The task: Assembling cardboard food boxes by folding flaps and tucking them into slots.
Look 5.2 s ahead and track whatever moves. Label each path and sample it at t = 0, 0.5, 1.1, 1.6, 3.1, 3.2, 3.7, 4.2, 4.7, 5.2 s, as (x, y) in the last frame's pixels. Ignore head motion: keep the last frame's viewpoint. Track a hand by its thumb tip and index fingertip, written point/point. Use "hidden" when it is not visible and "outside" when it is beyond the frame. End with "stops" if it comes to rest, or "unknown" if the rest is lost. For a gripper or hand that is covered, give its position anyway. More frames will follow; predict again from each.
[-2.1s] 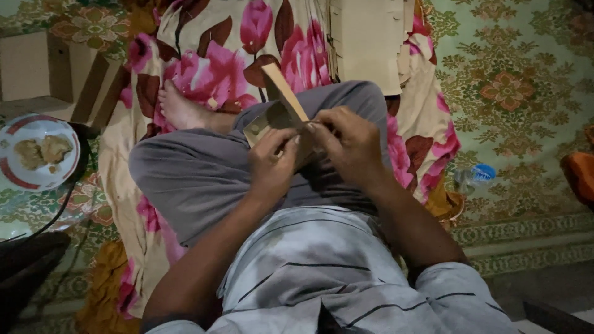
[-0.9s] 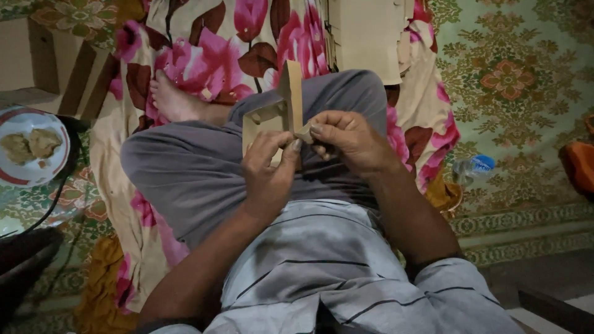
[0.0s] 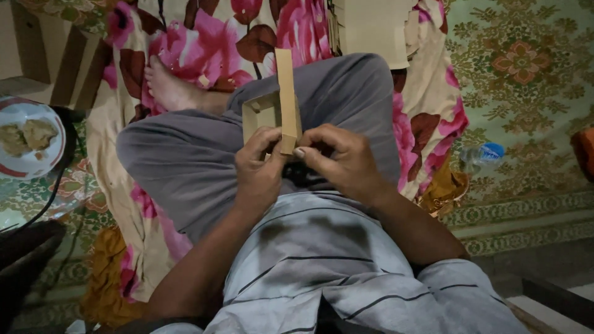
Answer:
brown cardboard food box: (278, 111) (280, 110) (280, 110) (282, 111) (299, 110) (307, 115) (305, 130) (302, 143) (287, 139) (281, 139)
left hand: (285, 138)/(291, 133) (286, 140)/(292, 135) (294, 140)/(296, 134) (299, 148)/(297, 143) (300, 127)/(310, 113) (291, 113)/(312, 101) (296, 97)/(301, 89) (281, 108)/(286, 108) (262, 106)/(270, 99) (253, 111)/(266, 101)
right hand: (301, 152)/(303, 150) (288, 159)/(301, 138) (314, 139)/(307, 134) (316, 136)/(311, 139) (328, 125)/(320, 123) (328, 117)/(321, 111) (316, 95)/(308, 103) (309, 95)/(299, 100) (292, 101)/(291, 85) (276, 103)/(273, 90)

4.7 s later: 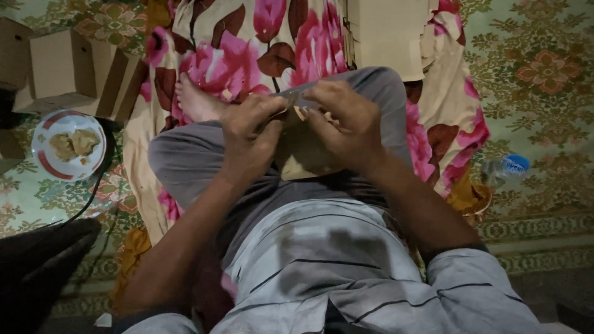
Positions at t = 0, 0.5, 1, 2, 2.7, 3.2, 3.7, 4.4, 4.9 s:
brown cardboard food box: (302, 144) (296, 144) (297, 144) (298, 147) (289, 144) (288, 136) (283, 129) (276, 131) (271, 135)
left hand: (279, 113)/(287, 107) (271, 118)/(283, 109) (273, 119)/(284, 114) (286, 129)/(288, 126) (278, 126)/(282, 125) (273, 127)/(277, 129) (275, 134)/(278, 135) (269, 151)/(279, 161) (271, 161)/(274, 166)
right hand: (307, 109)/(306, 95) (292, 110)/(289, 99) (292, 116)/(290, 106) (306, 131)/(300, 128) (297, 126)/(292, 120) (295, 124)/(295, 117) (294, 128)/(292, 124) (282, 139)/(282, 141) (275, 143)/(278, 142)

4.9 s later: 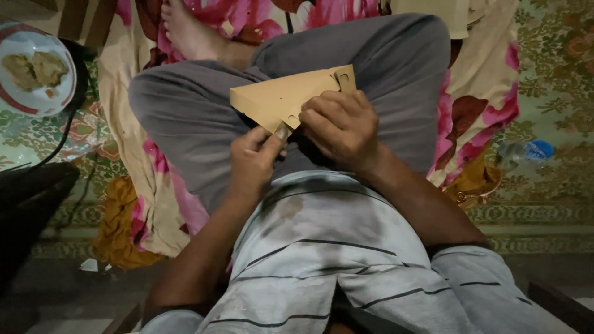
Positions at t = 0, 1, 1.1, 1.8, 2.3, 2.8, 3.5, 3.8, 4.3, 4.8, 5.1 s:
brown cardboard food box: (290, 102) (290, 101) (300, 85) (355, 106) (352, 109) (346, 107) (341, 109) (339, 109) (334, 107) (331, 106) (329, 103)
left hand: (284, 131)/(286, 136) (275, 130)/(284, 126) (262, 122)/(279, 118) (346, 100)/(351, 95) (356, 109)/(355, 112) (341, 111)/(345, 112) (342, 111)/(344, 113) (322, 105)/(330, 106) (308, 104)/(319, 111) (314, 105)/(317, 108) (315, 105)/(320, 107)
right hand: (297, 115)/(300, 114) (308, 86)/(298, 69) (335, 78)/(326, 59) (385, 117)/(383, 95) (373, 118)/(372, 100) (361, 118)/(376, 98) (362, 102)/(362, 98) (363, 104)/(362, 102) (357, 105)/(359, 110) (354, 111)/(356, 115) (352, 111)/(355, 111)

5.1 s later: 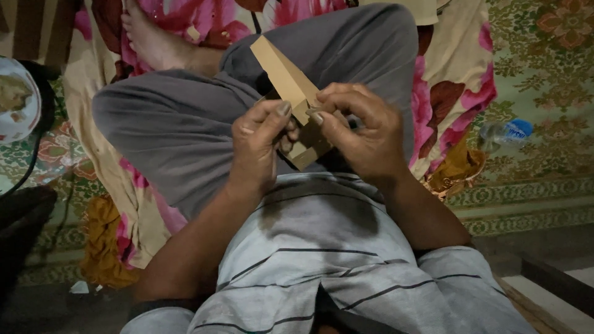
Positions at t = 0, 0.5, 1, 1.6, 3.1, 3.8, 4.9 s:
left hand: (285, 106)/(291, 107) (299, 104)/(305, 108) (312, 119)/(311, 114) (319, 118)/(322, 107) (316, 120)/(321, 124) (312, 128)/(318, 138) (300, 122)/(296, 107)
right hand: (320, 111)/(323, 112) (336, 115)/(334, 116) (335, 114)/(333, 113) (345, 116)/(343, 124) (328, 122)/(329, 119) (327, 116)/(328, 117) (309, 123)/(315, 97)

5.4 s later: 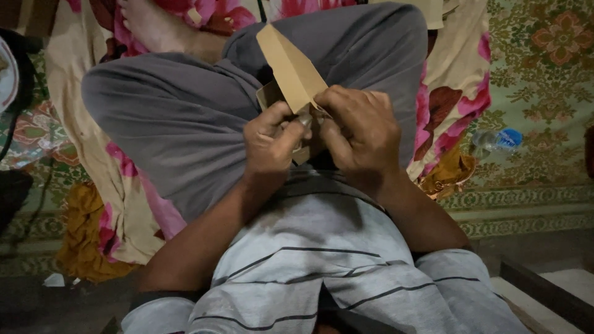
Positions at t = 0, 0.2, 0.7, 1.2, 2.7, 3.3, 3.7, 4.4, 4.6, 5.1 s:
brown cardboard food box: (297, 93) (296, 93) (296, 93) (298, 93) (296, 93) (296, 93) (325, 79) (361, 84) (362, 86) (369, 89)
left hand: (306, 117)/(309, 112) (303, 115)/(301, 99) (302, 120)/(307, 113) (286, 112)/(290, 112) (289, 117)/(291, 108) (290, 115)/(293, 106) (346, 104)/(346, 104) (379, 115)/(376, 117) (378, 114)/(376, 116) (382, 114)/(375, 112)
right hand: (325, 111)/(313, 98) (321, 112)/(312, 100) (320, 110)/(315, 99) (324, 107)/(317, 96) (306, 108)/(308, 98) (305, 105)/(309, 96) (369, 100)/(366, 92) (394, 115)/(393, 106) (398, 116)/(398, 104) (412, 122)/(416, 107)

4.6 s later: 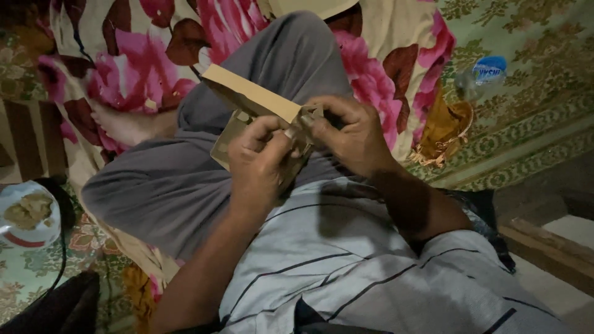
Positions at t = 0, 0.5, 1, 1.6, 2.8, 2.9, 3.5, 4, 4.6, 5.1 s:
brown cardboard food box: (264, 113) (267, 114) (261, 117) (252, 122) (245, 122) (245, 121) (238, 120) (232, 126) (222, 133) (211, 139)
left hand: (289, 130)/(290, 131) (290, 129)/(289, 128) (284, 130)/(285, 127) (280, 128)/(280, 127) (276, 130)/(275, 130) (273, 129)/(272, 129) (269, 126)/(279, 135) (271, 133)/(280, 138) (261, 135)/(270, 137) (248, 137)/(256, 133)
right hand: (313, 121)/(307, 111) (319, 124)/(317, 109) (306, 126)/(305, 121) (300, 123)/(297, 122) (293, 122)/(288, 126) (291, 123)/(285, 124) (284, 120)/(277, 117) (281, 127)/(272, 117) (269, 125)/(259, 117) (248, 128)/(238, 121)

